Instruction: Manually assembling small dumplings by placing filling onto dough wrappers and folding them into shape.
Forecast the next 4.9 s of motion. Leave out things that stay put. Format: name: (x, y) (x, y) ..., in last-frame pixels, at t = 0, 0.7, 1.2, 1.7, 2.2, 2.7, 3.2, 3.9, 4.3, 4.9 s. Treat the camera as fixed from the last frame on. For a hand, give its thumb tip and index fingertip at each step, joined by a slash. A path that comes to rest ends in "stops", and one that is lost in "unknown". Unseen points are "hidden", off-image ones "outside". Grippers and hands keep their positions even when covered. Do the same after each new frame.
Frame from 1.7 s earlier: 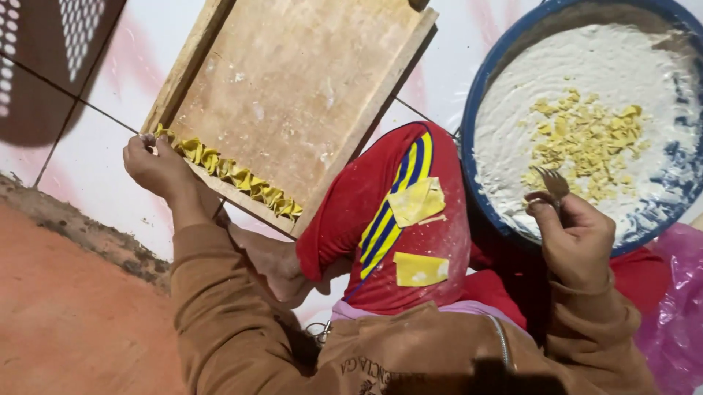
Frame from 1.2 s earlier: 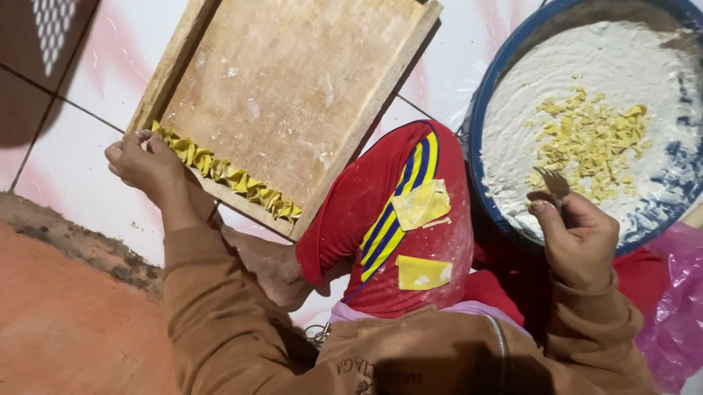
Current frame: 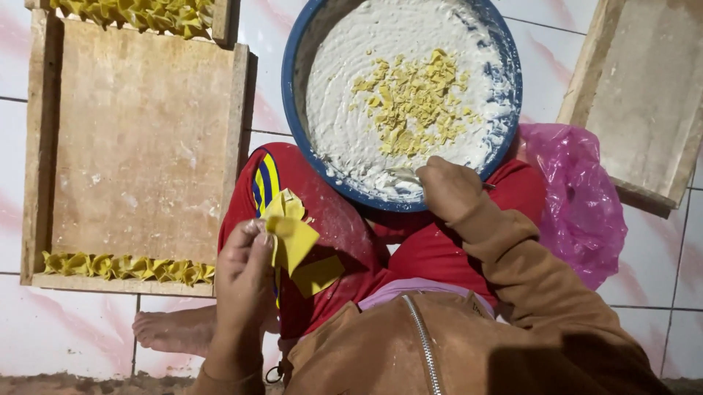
metal fork: (406, 173) (398, 177) (388, 184) (376, 191) (383, 196) (407, 187) (408, 187) (402, 205) (380, 188) (387, 191)
yellow dumpling wrapper: (292, 240) (314, 201) (336, 183) (343, 186) (368, 204) (376, 199) (380, 202) (383, 191) (376, 199) (368, 201)
left hand: (268, 236)/(278, 227) (315, 195)/(310, 189) (321, 179)/(330, 169) (319, 182)/(333, 168) (350, 188)/(370, 188) (362, 198)/(375, 183) (377, 205)/(377, 192) (371, 204)/(370, 187) (374, 205)/(373, 190) (368, 200)/(363, 190)
right hand: (428, 182)/(428, 188) (410, 184)/(407, 187) (405, 194)/(396, 186) (399, 201)/(394, 196) (390, 193)/(389, 191) (399, 186)/(395, 187) (402, 188)/(401, 181) (378, 201)/(385, 192) (386, 193)/(376, 193) (377, 189)/(376, 186)

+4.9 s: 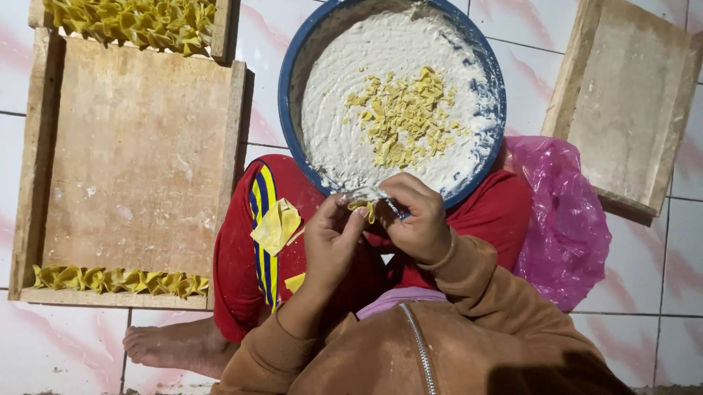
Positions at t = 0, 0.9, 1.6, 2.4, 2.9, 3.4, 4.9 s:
metal fork: (382, 199) (413, 170) (403, 180) (398, 187) (392, 185) (381, 196) (363, 243)
yellow dumpling wrapper: (364, 208) (191, 250) (201, 268) stops
yellow dumpling wrapper: hidden hidden hidden (290, 251) (267, 247) (294, 214) hidden
thin stack of yellow wrappers: (295, 283) (295, 283) (295, 283) (293, 255) (291, 262) stops
left hand: (364, 208)/(359, 198) (190, 253)/(189, 252) (243, 277)/(255, 277) (270, 259)/(278, 254) (234, 250)/(247, 233) (273, 224)/(284, 240) (339, 210)/(363, 236)
right hand: (373, 197)/(372, 194) (402, 194)/(402, 190) (415, 199)/(417, 186) (412, 184)/(398, 180) (409, 191)/(406, 194) (394, 198)/(386, 194) (383, 217)/(361, 222)

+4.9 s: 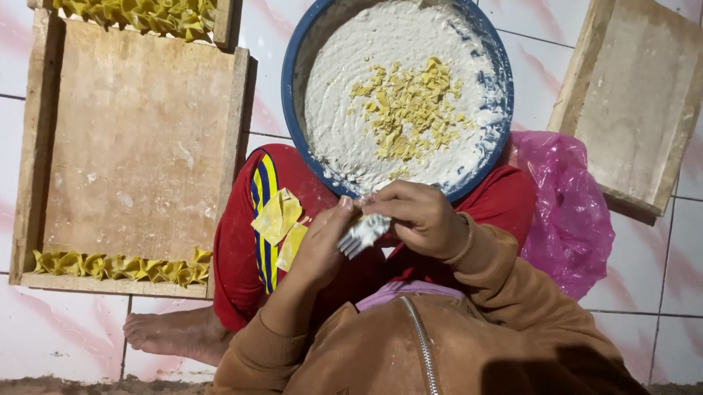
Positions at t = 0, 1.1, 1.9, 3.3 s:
metal fork: (366, 233) (406, 175) (388, 201) (418, 164)
yellow dumpling wrapper: hidden (375, 208) (361, 202) (212, 219)
left hand: (343, 199)/(366, 226) (368, 212)/(365, 200) (359, 208)/(355, 191) (214, 222)/(211, 220)
right hand: (387, 207)/(365, 211) (395, 193)/(395, 201) (375, 206)/(371, 194) (406, 189)/(407, 177)

